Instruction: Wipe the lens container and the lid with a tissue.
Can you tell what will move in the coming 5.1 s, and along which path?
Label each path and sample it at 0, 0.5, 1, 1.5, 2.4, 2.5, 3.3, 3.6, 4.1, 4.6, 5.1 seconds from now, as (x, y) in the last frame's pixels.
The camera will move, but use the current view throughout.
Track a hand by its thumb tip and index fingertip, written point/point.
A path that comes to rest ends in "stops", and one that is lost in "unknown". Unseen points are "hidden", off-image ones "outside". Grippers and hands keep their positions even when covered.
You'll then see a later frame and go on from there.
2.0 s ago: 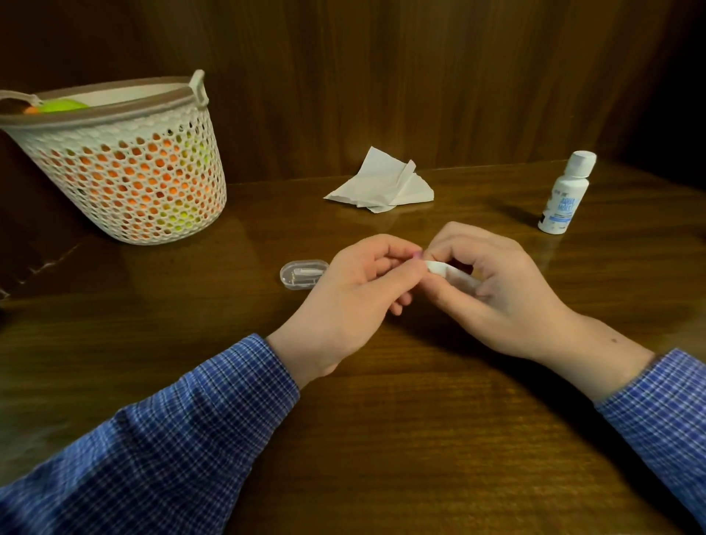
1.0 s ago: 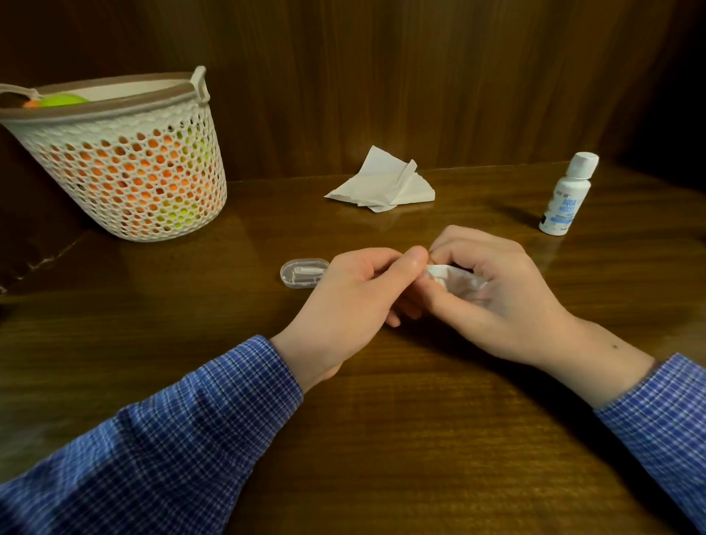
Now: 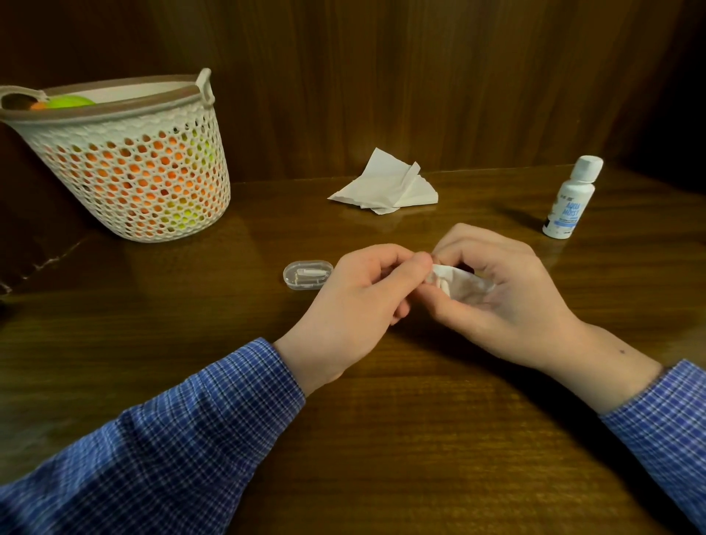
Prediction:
small folded white tissue: (458, 282) (461, 281) (458, 277) (453, 257) (451, 243) (452, 249) (462, 267) (460, 252) (447, 238) (326, 213) (327, 219)
clear two-well lens container: hidden hidden hidden (372, 324) (372, 324) (372, 324) (372, 324) (372, 324) (342, 318) (325, 297) (334, 299)
left hand: (425, 259)/(440, 279) (429, 263)/(441, 275) (429, 258)/(437, 289) (417, 263)/(436, 263) (417, 274)/(431, 267) (418, 276)/(435, 266) (422, 269)/(445, 275) (364, 266)/(369, 235) (365, 329)/(373, 260) (368, 323)/(370, 260) (372, 323)/(377, 261)
right hand: (417, 284)/(418, 281) (417, 284)/(415, 280) (419, 279)/(416, 276) (428, 260)/(424, 237) (441, 240)/(450, 197) (446, 241)/(456, 193) (414, 275)/(415, 260) (417, 254)/(433, 257) (448, 220)/(435, 203) (331, 208)/(316, 186) (351, 200)/(347, 182)

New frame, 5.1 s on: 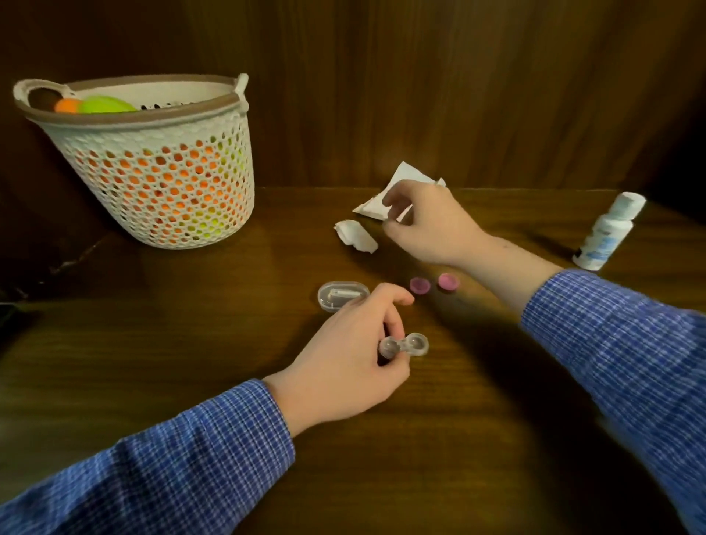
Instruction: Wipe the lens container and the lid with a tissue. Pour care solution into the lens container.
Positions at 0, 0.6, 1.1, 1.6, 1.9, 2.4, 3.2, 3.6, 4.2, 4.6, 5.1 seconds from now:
clear two-well lens container: (403, 345) (477, 373) (471, 369) (471, 369) (471, 369) (471, 369) (471, 369) (471, 369) (471, 369) (461, 370) (457, 371)
white care solution bottle: (607, 234) (607, 234) (603, 224) (488, 345) (489, 355) (511, 385) (500, 289) (504, 284) (518, 277) (492, 289) (485, 291)
left hand: (413, 353)/(422, 291) (442, 358)/(455, 297) (445, 350)/(446, 293) (438, 286)/(466, 280) (463, 305)/(474, 287) (468, 318)/(484, 281) (418, 273)/(450, 271) (473, 315)/(460, 302) (441, 352)/(441, 298) (436, 359)/(443, 297) (436, 357)/(442, 304)
right hand: (386, 220)/(382, 201) (607, 258)/(654, 237) (585, 229)/(617, 208) (467, 314)/(440, 322) (469, 303)/(427, 321) (473, 305)/(471, 369) (516, 284)/(466, 274) (505, 266)/(466, 275) (524, 249)/(486, 272) (486, 257)/(474, 276) (470, 268)/(466, 264)

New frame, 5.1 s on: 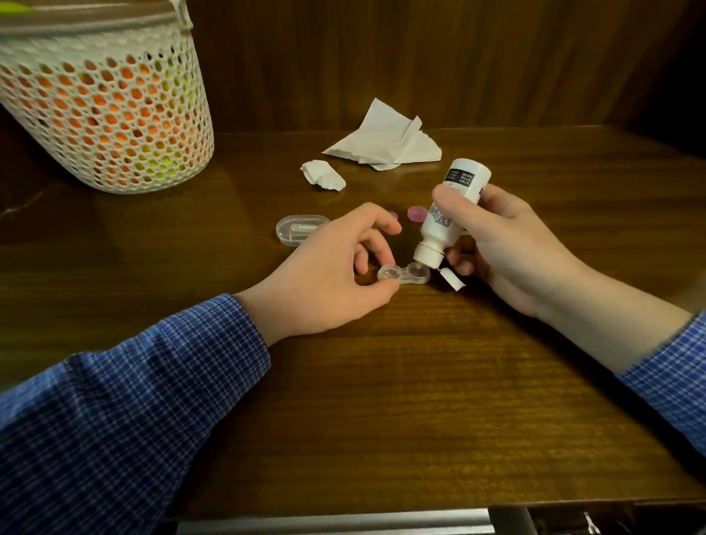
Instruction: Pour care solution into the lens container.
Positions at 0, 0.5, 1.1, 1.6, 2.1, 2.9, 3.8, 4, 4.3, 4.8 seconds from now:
right hand: (432, 184)/(431, 185) (432, 188)/(430, 188) (434, 187)/(430, 188) (436, 187)/(431, 191) (438, 186)/(434, 193) (435, 187)/(432, 195) (445, 182)/(440, 197) (438, 187)/(435, 197) stops

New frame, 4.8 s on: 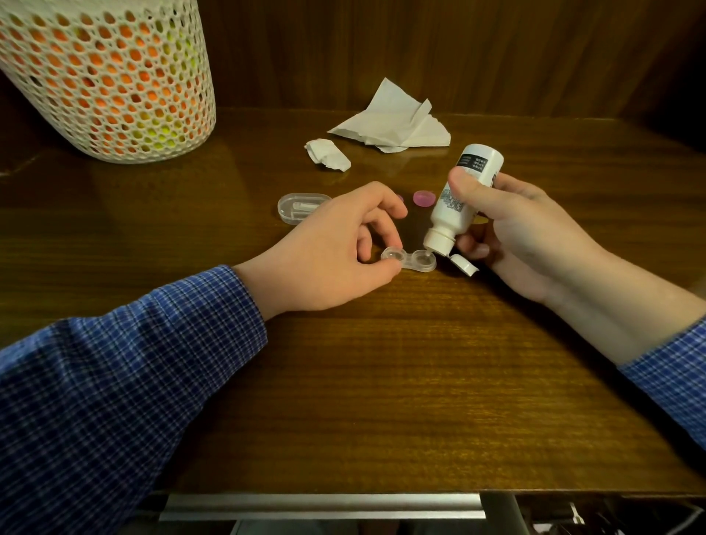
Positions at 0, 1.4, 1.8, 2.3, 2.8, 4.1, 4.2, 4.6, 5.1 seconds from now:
clear two-well lens container: (408, 259) (411, 259) (410, 257) (411, 259) (410, 258) (408, 261) (408, 262) (427, 269) (424, 268)
white care solution bottle: (462, 196) (463, 196) (463, 196) (465, 195) (464, 197) (483, 188) stops
left hand: (398, 264)/(407, 212) (401, 263)/(410, 210) (401, 262)/(409, 211) (401, 263)/(410, 212) (401, 264)/(408, 213) (406, 277)/(421, 214) (407, 283)/(422, 215) (406, 292)/(437, 227) (417, 276)/(439, 194)
right hand: (447, 171)/(444, 177) (447, 171)/(444, 179) (450, 169)/(445, 180) (451, 167)/(447, 179) (447, 169)/(446, 178) (480, 147)/(471, 176) stops

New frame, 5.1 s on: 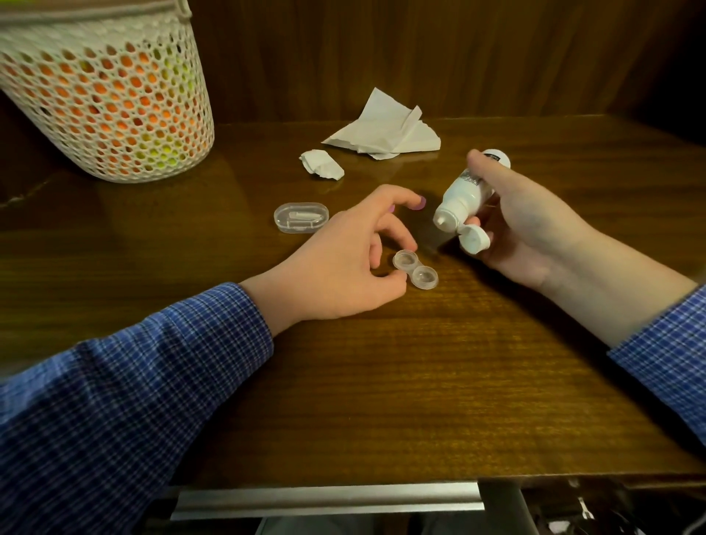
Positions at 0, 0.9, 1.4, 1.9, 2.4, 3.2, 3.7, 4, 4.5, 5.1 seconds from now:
white care solution bottle: (470, 191) (450, 199) (449, 201) (448, 201) (455, 195) (455, 203) stops
left hand: (409, 277)/(426, 197) (402, 270)/(407, 200) (402, 269)/(405, 202) (399, 269)/(403, 203) stops
right hand: (461, 151)/(457, 179) (431, 170)/(432, 175) (429, 172)/(428, 179) (430, 174)/(429, 179) (439, 166)/(438, 175) (429, 176)/(437, 185) stops

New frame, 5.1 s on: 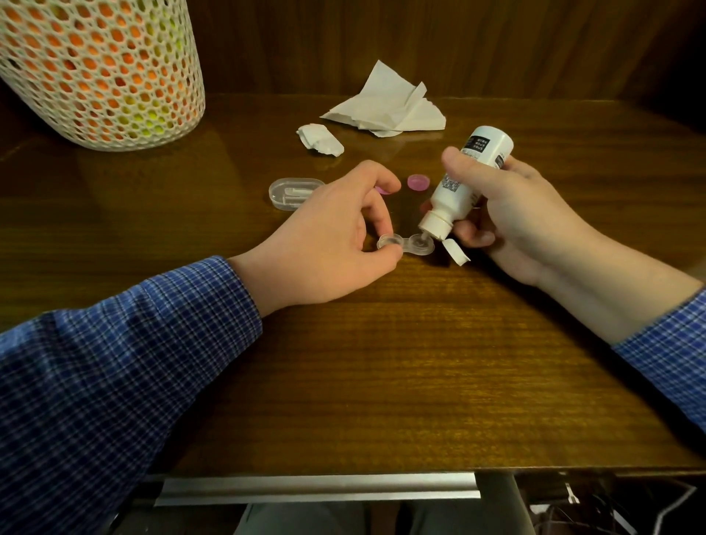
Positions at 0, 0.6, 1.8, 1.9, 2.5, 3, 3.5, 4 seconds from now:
right hand: (442, 151)/(449, 161) (450, 143)/(457, 165) (444, 147)/(450, 166) (450, 141)/(451, 170) (444, 148)/(453, 170) (439, 151)/(447, 167) (439, 152)/(448, 167) (451, 136)/(434, 181)

